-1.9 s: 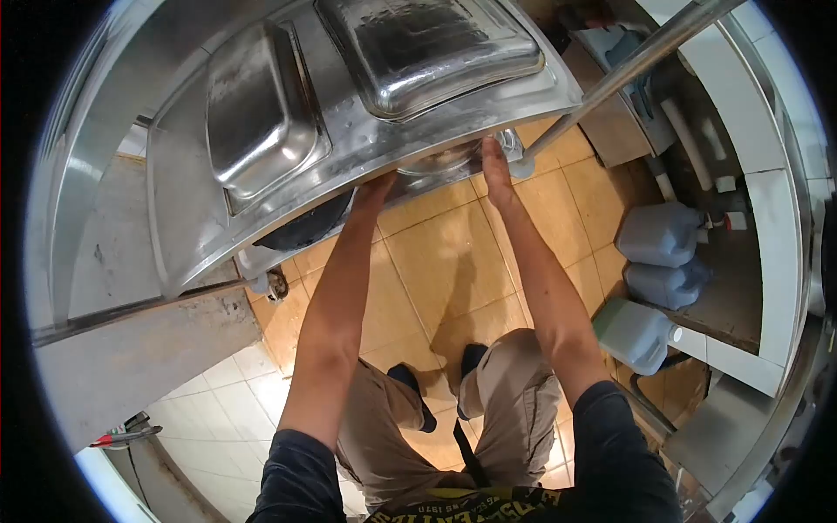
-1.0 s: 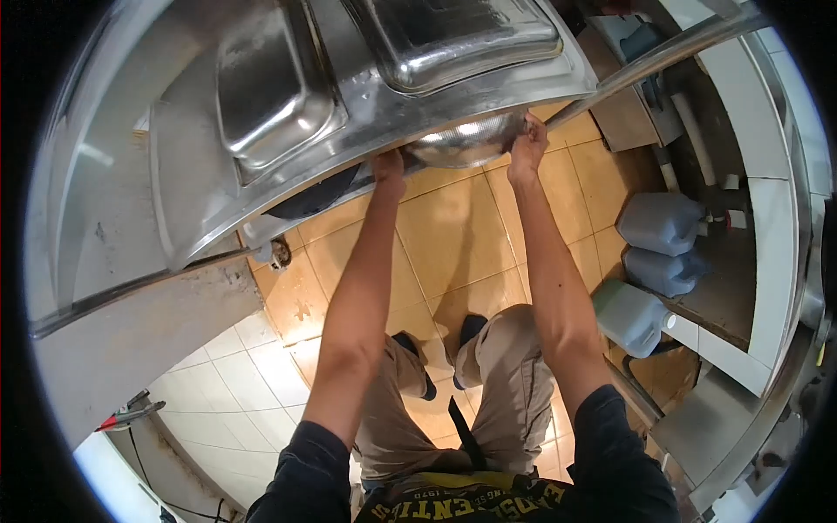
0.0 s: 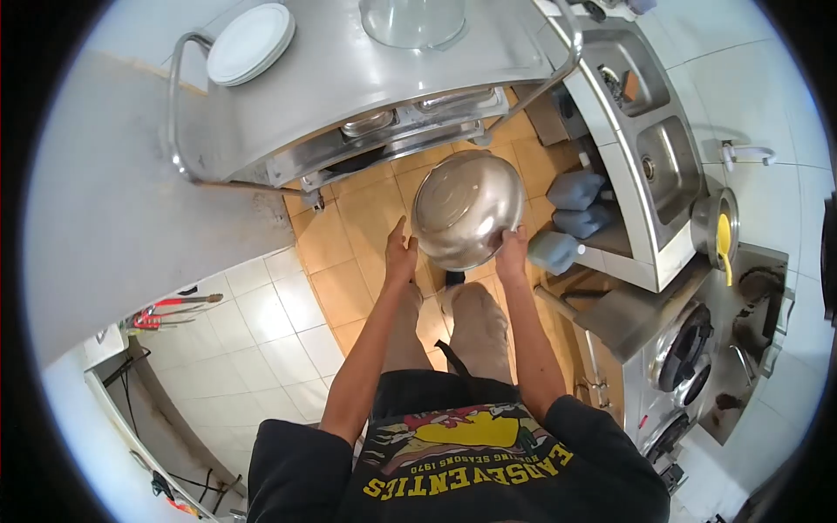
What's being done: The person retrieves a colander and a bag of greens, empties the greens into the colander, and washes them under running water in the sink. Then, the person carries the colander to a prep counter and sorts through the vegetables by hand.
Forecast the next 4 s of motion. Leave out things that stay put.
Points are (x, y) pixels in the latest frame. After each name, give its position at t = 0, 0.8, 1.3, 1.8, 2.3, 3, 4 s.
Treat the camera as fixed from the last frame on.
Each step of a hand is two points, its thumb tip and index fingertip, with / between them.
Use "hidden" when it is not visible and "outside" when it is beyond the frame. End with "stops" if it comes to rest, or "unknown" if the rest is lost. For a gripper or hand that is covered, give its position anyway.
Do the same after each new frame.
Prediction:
large steel colander: (468, 209) (395, 373) (361, 479) outside outside outside outside
left hand: (414, 235)/(402, 216) (396, 421)/(364, 398) (381, 506)/(363, 492) outside outside outside outside
right hand: (502, 233)/(505, 217) (481, 358)/(485, 333) (409, 460)/(391, 445) (359, 521)/(351, 514) outside outside outside

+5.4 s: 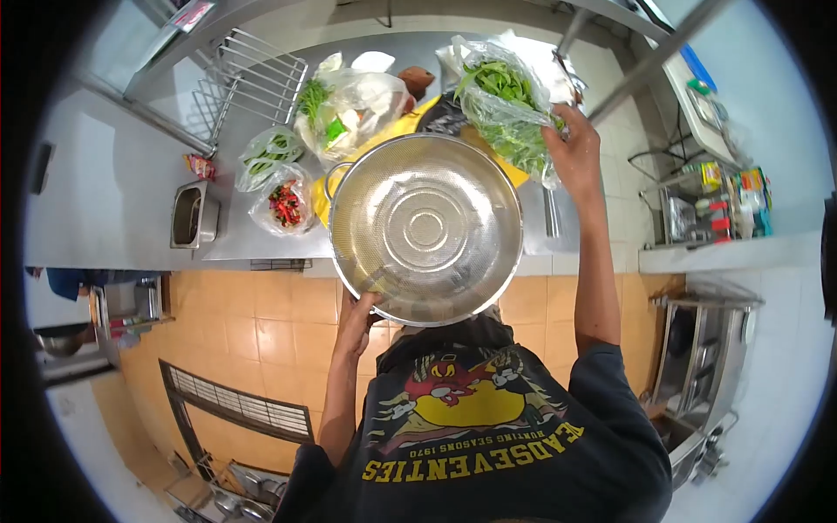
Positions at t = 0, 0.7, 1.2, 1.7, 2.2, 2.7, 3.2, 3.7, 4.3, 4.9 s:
large steel colander: (425, 229) (537, 276) (635, 343) (682, 395) (681, 444) (688, 458) (703, 461) (699, 475) (677, 492) (666, 494)
clear plastic bag: (507, 107) (672, 315) (685, 417) (673, 463) (658, 498) (658, 505) (662, 498) (648, 510) outside (614, 520)
bunch of leafy greens: (505, 102) (673, 310) (685, 415) (674, 462) (658, 497) (658, 505) (661, 498) (647, 510) outside (614, 521)
left hand: (376, 296)/(365, 272) (483, 320)/(476, 294) (601, 349)/(602, 334) (679, 373)/(681, 362) (691, 426)/(693, 417) (701, 441)/(701, 436) (717, 443)/(717, 439) (711, 461)/(711, 456) (694, 479)/(692, 477) (684, 482)/(683, 478)
right hand: (547, 131)/(554, 112) (673, 339)/(684, 328) (673, 435)/(680, 431) (658, 475)/(663, 477) (646, 507)/(647, 509) (648, 513)/(648, 516) (655, 504)/(652, 507) (642, 514)/(640, 517) outside (618, 515)/outside

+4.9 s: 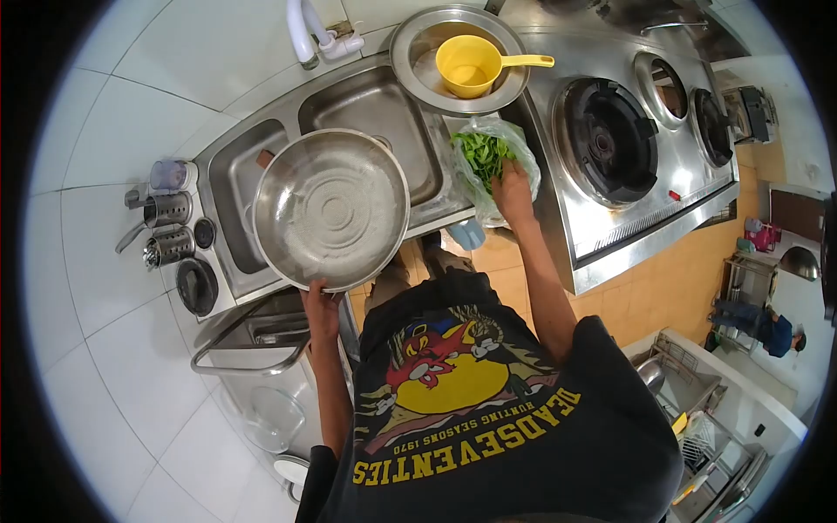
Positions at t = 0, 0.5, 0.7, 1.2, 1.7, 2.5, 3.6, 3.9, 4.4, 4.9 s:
large steel colander: (331, 209) (308, 215) (311, 214) (310, 213) (338, 165) (345, 149) (333, 152) stops
clear plastic bag: (494, 167) (495, 168) (500, 163) (501, 165) (498, 163) (499, 165) (485, 172) (452, 170) (333, 188) (331, 192)
bunch of leafy greens: (488, 158) (488, 159) (491, 152) (497, 155) (494, 155) (496, 157) (481, 163) (446, 161) (326, 180) (323, 184)
left hand: (323, 282)/(310, 265) (321, 275)/(310, 259) (321, 273)/(311, 258) (333, 260)/(324, 246) (359, 210)/(345, 205) (359, 198)/(350, 198) (359, 211)/(345, 204) (340, 219)/(331, 213) (303, 209)/(324, 196) (294, 213)/(313, 201)
right hand: (491, 184)/(505, 158) (494, 182)/(511, 146) (505, 174)/(509, 148) (508, 179)/(514, 153) (505, 177)/(514, 150) (506, 180)/(516, 154) (492, 189)/(499, 160) (461, 185)/(465, 155) (351, 196)/(339, 168) (333, 204)/(337, 173)

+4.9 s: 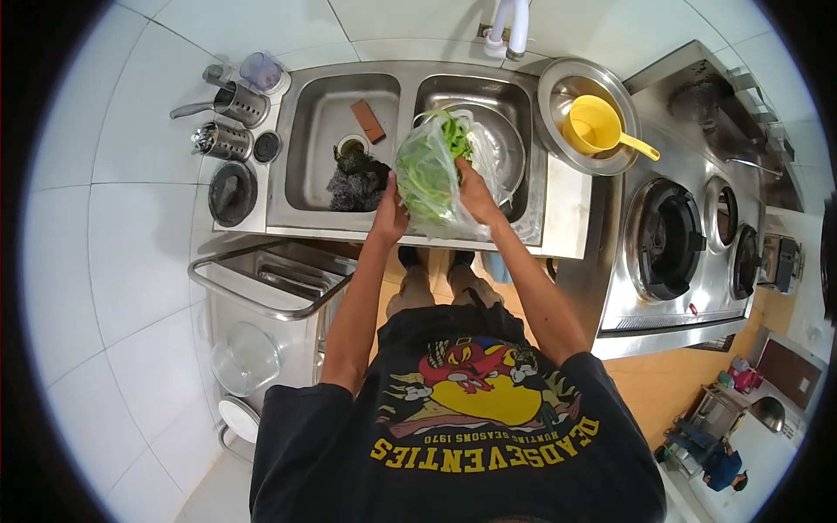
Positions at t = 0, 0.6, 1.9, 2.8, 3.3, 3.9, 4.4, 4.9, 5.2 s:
clear plastic bag: (438, 174) (429, 169) (433, 160) (464, 155) (465, 151) (484, 141) (491, 129) stops
bunch of leafy greens: (434, 162) (428, 153) (452, 154) (469, 158) (465, 150) (482, 147) stops
left hand: (392, 174)/(410, 173) (386, 174)/(394, 167) (388, 138)/(387, 132) (438, 126)/(437, 121) (414, 130)/(414, 124) (430, 106)/(431, 105) (439, 102)/(434, 102) (443, 96)/(438, 95) (455, 101)/(453, 100)
right hand: (439, 186)/(452, 160) (439, 167)/(443, 147) (491, 167)/(499, 150) (489, 147)/(487, 140) (506, 136)/(498, 137) (544, 130)/(538, 122) (556, 122)/(549, 110) stops

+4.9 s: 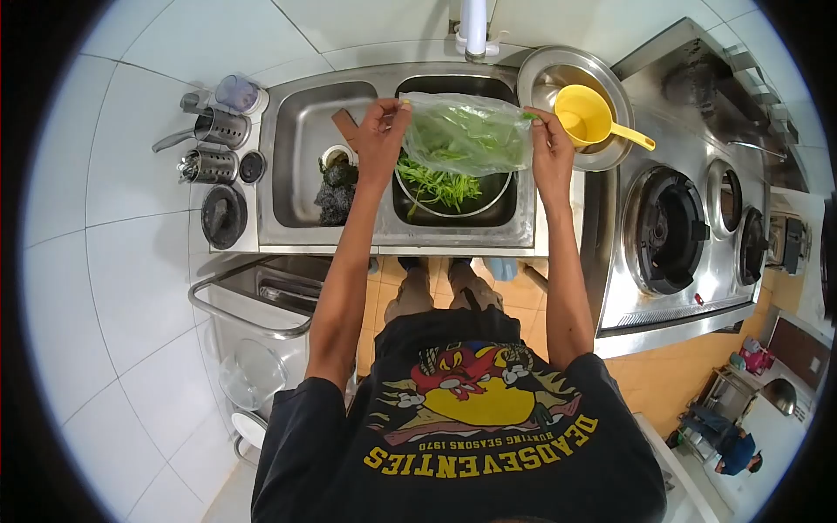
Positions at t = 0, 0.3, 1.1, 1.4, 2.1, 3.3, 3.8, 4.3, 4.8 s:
clear plastic bag: (466, 133) (468, 137) (455, 144) (473, 154) (490, 144) (514, 143) (523, 143) (540, 143) (515, 165)
left hand: (406, 108)/(403, 106) (419, 113)/(418, 111) (430, 170)/(421, 158) (452, 167)/(445, 149) (437, 164)/(437, 163) (454, 179)/(451, 161) (459, 169)/(456, 163) (442, 159)/(451, 170) (431, 170)/(449, 174)
right hand: (538, 126)/(529, 115) (530, 129)/(529, 110) (481, 131)/(477, 123) (486, 140)/(482, 132) (529, 125)/(526, 125) (581, 123)/(562, 119) (598, 120)/(578, 119) (627, 129)/(611, 123) (610, 133)/(581, 134)

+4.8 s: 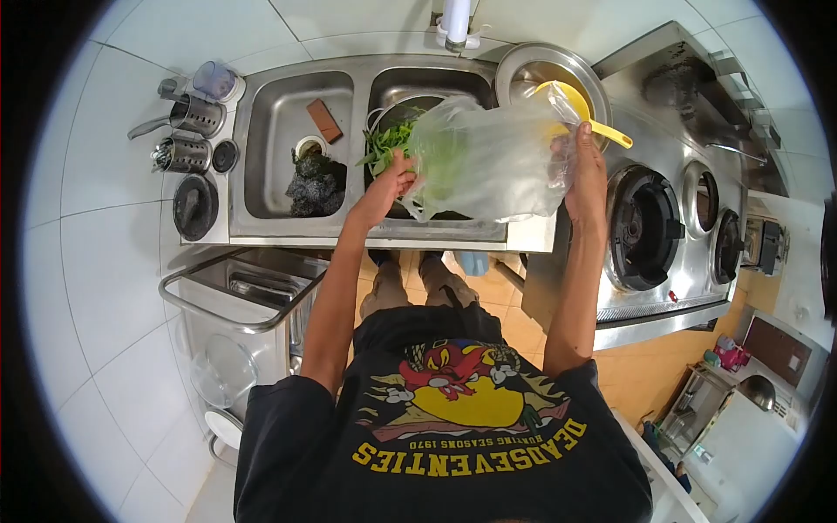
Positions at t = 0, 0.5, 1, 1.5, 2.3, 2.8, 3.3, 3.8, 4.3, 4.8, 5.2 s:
clear plastic bag: (490, 157) (509, 159) (443, 184) (403, 195) (268, 345) (198, 367) (225, 332) (229, 322) stops
left hand: (404, 160)/(422, 166) (415, 159)/(422, 153) (484, 193)/(496, 183) (409, 252)/(332, 213) (267, 368)/(245, 361) (226, 378)/(207, 374) (267, 344)/(229, 323) (230, 342)/(209, 332) (335, 203)/(324, 179) (430, 174)/(411, 141) (434, 166)/(409, 133)
right hand: (589, 126)/(559, 127) (617, 153)/(588, 153) (515, 214)/(541, 167) (451, 207)/(433, 191) (308, 364)/(281, 339) (313, 346)/(296, 326) (368, 301)/(358, 281) (435, 224)/(431, 206) (452, 175)/(448, 158) (497, 58)/(503, 41) (478, 56)/(477, 39)

